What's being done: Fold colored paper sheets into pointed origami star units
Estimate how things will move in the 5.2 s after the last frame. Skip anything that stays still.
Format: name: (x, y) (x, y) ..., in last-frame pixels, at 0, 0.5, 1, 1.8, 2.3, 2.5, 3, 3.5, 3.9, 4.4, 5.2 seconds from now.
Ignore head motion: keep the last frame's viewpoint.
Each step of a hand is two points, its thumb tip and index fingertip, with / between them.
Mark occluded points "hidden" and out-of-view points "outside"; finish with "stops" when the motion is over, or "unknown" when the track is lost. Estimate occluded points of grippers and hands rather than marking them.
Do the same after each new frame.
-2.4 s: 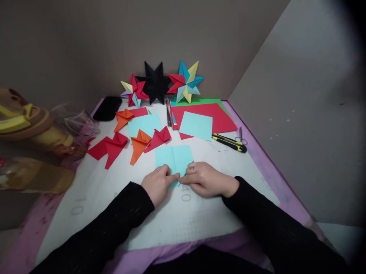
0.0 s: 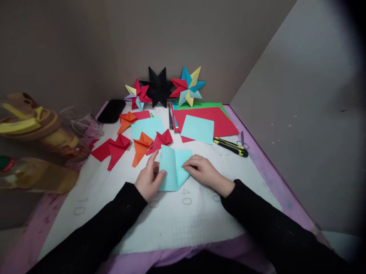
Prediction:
left hand: (163, 169)/(158, 150) (177, 196)/(177, 189) (173, 194)/(175, 195) (174, 195)/(181, 189) (172, 193)/(180, 186) stops
right hand: (186, 166)/(183, 170) (185, 167)/(184, 170) (185, 166)/(183, 169) (184, 165)/(183, 169) (184, 166)/(183, 168) (184, 166)/(183, 168) (183, 177)/(176, 176) (183, 178)/(174, 175) (183, 177)/(174, 175) (185, 165)/(181, 156) (185, 164)/(180, 155)

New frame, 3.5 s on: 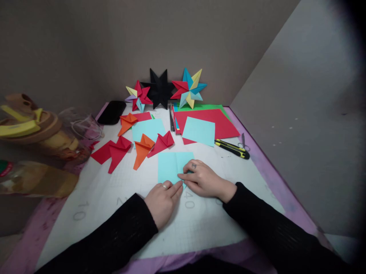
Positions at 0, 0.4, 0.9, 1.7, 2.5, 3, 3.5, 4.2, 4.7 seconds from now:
left hand: (173, 196)/(183, 188) (174, 196)/(182, 188) (174, 196)/(182, 188) (173, 196)/(182, 188) (173, 196)/(182, 188) (173, 197)/(184, 192) (171, 197)/(184, 193) (174, 200)/(184, 198) (170, 199)/(178, 198)
right hand: (186, 181)/(177, 178) (186, 180)/(177, 178) (188, 168)/(183, 158) (187, 166)/(183, 158) (198, 178)/(198, 177) (200, 177)/(201, 176) (202, 185)/(192, 178) (194, 196)/(185, 192) (194, 194)/(182, 199)

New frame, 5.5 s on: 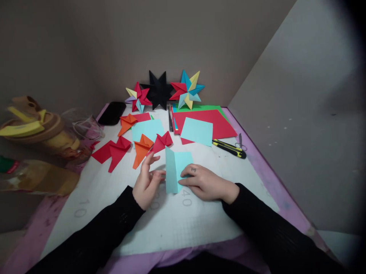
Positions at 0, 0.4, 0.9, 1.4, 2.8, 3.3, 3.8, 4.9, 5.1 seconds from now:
light blue creased paper sheet: (176, 169) (186, 172) (186, 168) (185, 175) (176, 162) (169, 157) (171, 159) (169, 168) (170, 167)
left hand: (158, 170)/(153, 154) (175, 192)/(183, 185) (179, 196)/(183, 185) (186, 208)/(186, 199) (160, 169)/(163, 157) (166, 169)/(163, 172) unknown
right hand: (191, 184)/(179, 186) (195, 173)/(186, 178) (188, 181)/(176, 180) (185, 167)/(171, 156) (202, 155)/(199, 157) (183, 192)/(175, 178) (185, 177)/(177, 166) (191, 180)/(178, 180) (193, 183)/(182, 187)

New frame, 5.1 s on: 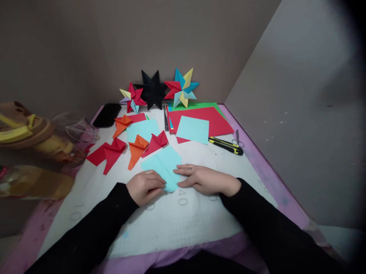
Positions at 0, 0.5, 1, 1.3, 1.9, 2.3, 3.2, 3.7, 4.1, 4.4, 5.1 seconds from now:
left hand: (163, 190)/(167, 188) (168, 177)/(165, 181) (166, 172)/(163, 176) (165, 171)/(162, 176) (164, 171)/(161, 175) stops
right hand: (188, 182)/(177, 187) (187, 185)/(179, 189) (188, 181)/(174, 180) (188, 186)/(177, 188) (188, 194)/(172, 179) (187, 197)/(171, 178) (189, 193)/(172, 180) (190, 189)/(180, 193) (191, 190)/(180, 192) stops

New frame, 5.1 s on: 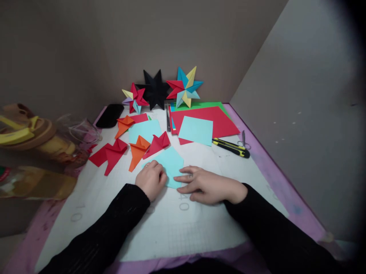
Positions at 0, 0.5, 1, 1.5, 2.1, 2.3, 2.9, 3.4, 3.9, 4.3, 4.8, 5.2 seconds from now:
light blue creased paper sheet: (168, 165) (168, 165) (168, 164) (167, 165) (166, 166) (166, 166) (167, 168) (164, 170) (164, 171) (163, 175) (163, 171) (163, 171)
left hand: (163, 172)/(162, 177) (163, 172)/(162, 177) (162, 172)/(162, 177) (163, 172)/(162, 177) (167, 184)/(171, 174) (167, 182)/(172, 174) (166, 183)/(167, 173) (138, 179)/(143, 167) (165, 208)/(166, 185) (163, 202)/(160, 184) (182, 201)/(176, 173) (176, 205)/(179, 185)
right hand: (194, 198)/(179, 195) (189, 203)/(173, 189) (182, 207)/(167, 181) (183, 205)/(169, 185) (184, 205)/(169, 186) (186, 204)/(173, 192) (188, 203)/(180, 198) (185, 197)/(182, 200) (184, 197)/(182, 198) (183, 200)/(173, 194) (186, 201)/(180, 200) (186, 178)/(178, 174)

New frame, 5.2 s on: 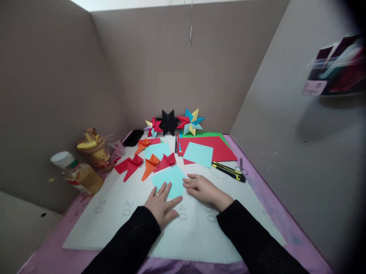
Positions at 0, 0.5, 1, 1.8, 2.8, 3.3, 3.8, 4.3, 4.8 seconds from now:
light blue creased paper sheet: (169, 182) (170, 182) (181, 172) (173, 173) (180, 169) (180, 169) (160, 159) (177, 165) (172, 164)
left hand: (176, 214)/(181, 197) (161, 197)/(164, 192) (161, 191)/(152, 175) (185, 181)/(185, 170) (180, 175)/(177, 181) (185, 178)/(180, 185) (168, 168)/(165, 177) (168, 168)/(167, 173) (181, 176)/(177, 183)
right hand: (187, 190)/(181, 187) (188, 182)/(185, 171) (190, 178)/(189, 172) (187, 183)/(181, 170) (189, 176)/(192, 180) (184, 181)/(183, 183) (191, 175)/(192, 179) (188, 179)/(194, 185) (187, 180)/(191, 185)

